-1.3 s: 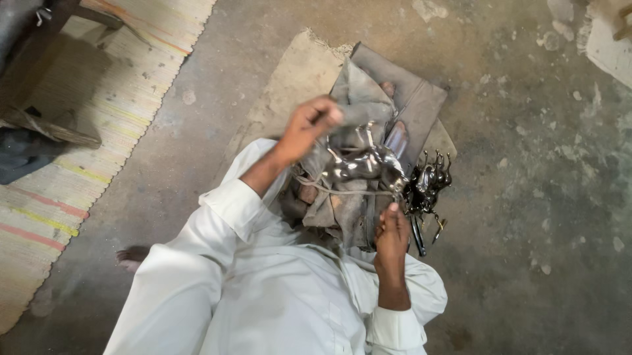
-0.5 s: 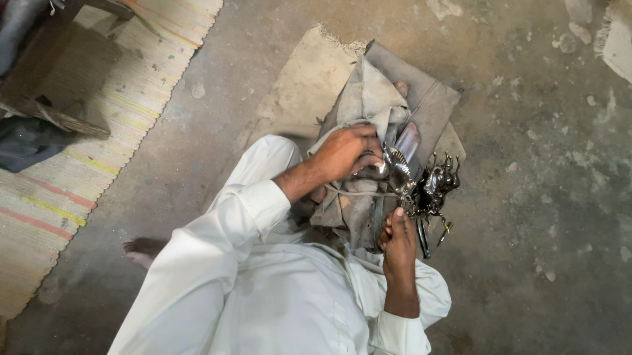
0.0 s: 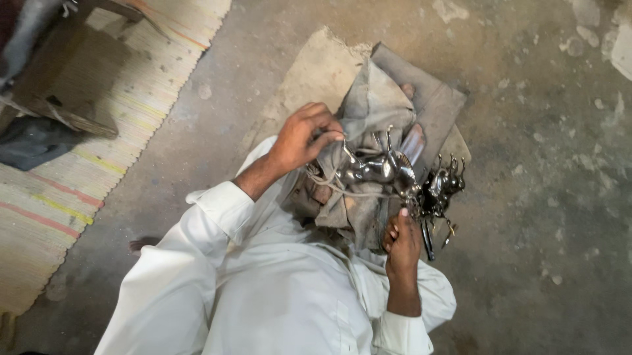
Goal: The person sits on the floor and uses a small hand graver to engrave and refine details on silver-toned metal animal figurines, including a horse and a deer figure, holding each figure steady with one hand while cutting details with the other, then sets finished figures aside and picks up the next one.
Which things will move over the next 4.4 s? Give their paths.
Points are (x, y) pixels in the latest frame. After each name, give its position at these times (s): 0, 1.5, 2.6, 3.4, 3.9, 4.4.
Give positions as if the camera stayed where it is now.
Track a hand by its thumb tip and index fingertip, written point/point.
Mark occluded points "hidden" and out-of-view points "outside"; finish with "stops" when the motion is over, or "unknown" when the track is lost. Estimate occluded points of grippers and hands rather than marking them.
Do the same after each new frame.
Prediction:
silver metal deer figurine: (377, 170) (388, 171) (368, 180) (366, 171) (372, 178) (364, 177)
light grey cloth: (368, 106) (372, 115) (374, 109) (369, 109) (351, 108) (356, 113)
left hand: (341, 142)/(339, 138) (359, 178)/(358, 170) (367, 168)/(368, 165) (336, 128)/(334, 124) (351, 164)/(372, 140) (341, 190)/(358, 145)
right hand: (406, 210)/(399, 229) (403, 211)/(397, 231) (375, 228)/(377, 224) (373, 227)/(377, 220) (379, 240)/(394, 211) (443, 251)/(475, 235)

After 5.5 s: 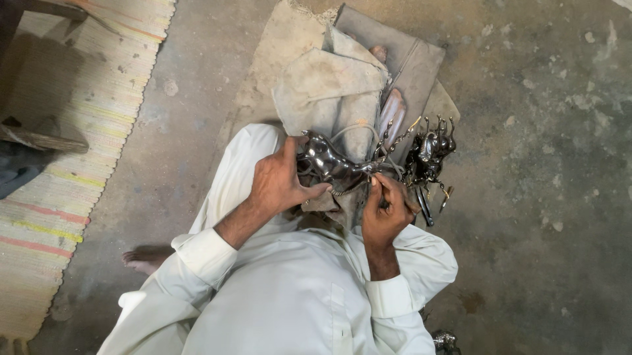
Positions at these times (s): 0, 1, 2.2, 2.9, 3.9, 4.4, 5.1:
silver metal deer figurine: (332, 166) (332, 167) (330, 166) (332, 166) (358, 151) (357, 162) (356, 161)
wooden-handled hand graver: (391, 189) (399, 186) (393, 187) (397, 183) (410, 203) (411, 169) (404, 144)
left hand: (326, 188)/(301, 138) (326, 188)/(302, 142) (326, 189)/(301, 142) (325, 187)/(301, 143) (346, 175)/(351, 133) (351, 184)/(349, 142) (352, 183)/(349, 142)
right hand: (376, 180)/(380, 175) (379, 178)/(382, 174) (376, 178)/(379, 173) (382, 178)/(385, 174) (400, 197)/(403, 194) (400, 164)/(406, 160) (390, 142)/(392, 139)

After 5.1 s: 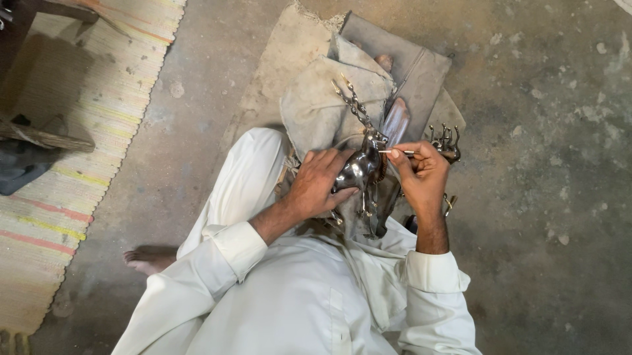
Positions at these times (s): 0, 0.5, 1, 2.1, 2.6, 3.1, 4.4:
wooden-handled hand graver: (407, 153) (413, 163) (411, 181) (405, 193) (403, 194) (403, 194) (400, 200)
right hand: (393, 150)/(395, 147) (394, 163)/(397, 159) (393, 173)/(397, 171) (389, 184)/(391, 183) (385, 186)/(388, 184) (383, 188)/(386, 185) (380, 193)/(382, 193)

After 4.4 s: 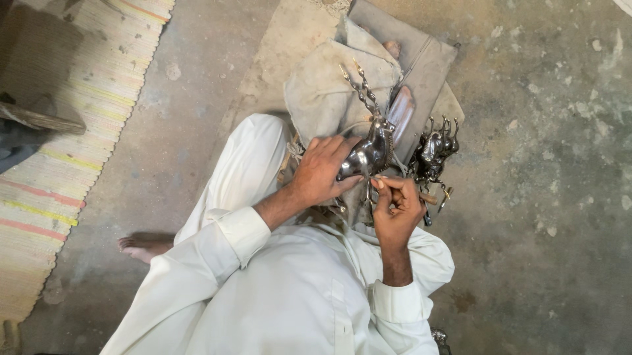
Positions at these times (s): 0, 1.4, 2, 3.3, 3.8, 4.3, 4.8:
wooden-handled hand graver: (401, 190) (414, 147) (413, 166) (402, 181) (408, 181) (390, 204) (428, 152)
left hand: (359, 180)/(357, 137) (358, 181)/(358, 139) (359, 180)/(358, 138) (357, 180)/(357, 138) (357, 180)/(356, 139) (358, 177)/(355, 134) (357, 190)/(355, 157)
right hand: (381, 183)/(384, 183) (395, 146)/(396, 142) (392, 159)/(396, 157) (382, 175)/(385, 171) (390, 173)/(392, 171) (363, 199)/(369, 196) (400, 154)/(409, 145)

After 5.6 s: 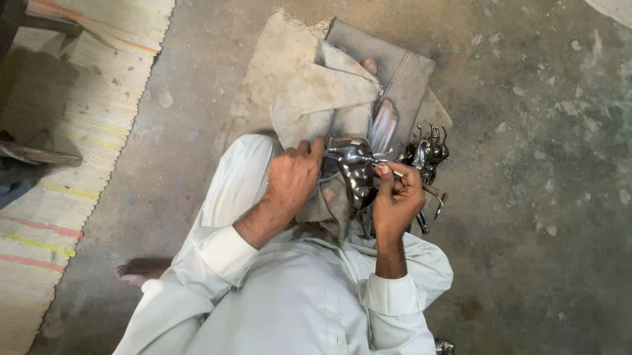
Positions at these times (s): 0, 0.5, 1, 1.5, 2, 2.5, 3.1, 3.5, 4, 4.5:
right hand: (385, 168)/(388, 165) (383, 167)/(386, 165) (381, 166)/(383, 165) (384, 174)/(384, 173) (386, 183)/(385, 181) (389, 189)/(389, 188) (383, 167)/(388, 164) (384, 168)/(387, 166) (382, 169)/(383, 168) (380, 184)/(382, 182)

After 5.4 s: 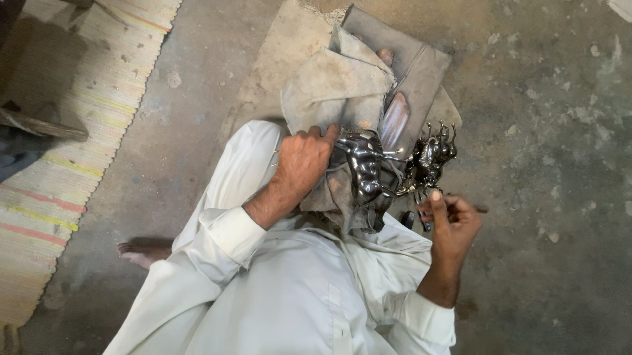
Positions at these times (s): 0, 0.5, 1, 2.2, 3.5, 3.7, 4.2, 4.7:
silver metal deer figurine: (363, 160) (361, 160) (346, 161) stops
wooden-handled hand graver: (454, 204) (419, 197) (409, 153) (411, 161) (413, 167) (413, 169) (413, 175) (414, 182)
left hand: (323, 145)/(329, 130) (303, 162)/(317, 135) (313, 202)/(303, 174) (337, 184)/(361, 134) stops
right hand: (436, 192)/(431, 198) (402, 178)/(398, 181) (386, 139)/(384, 138) (395, 156)/(396, 153) (393, 166)/(395, 165) (391, 168)/(395, 167) (392, 174)/(395, 173) (387, 184)/(390, 182)

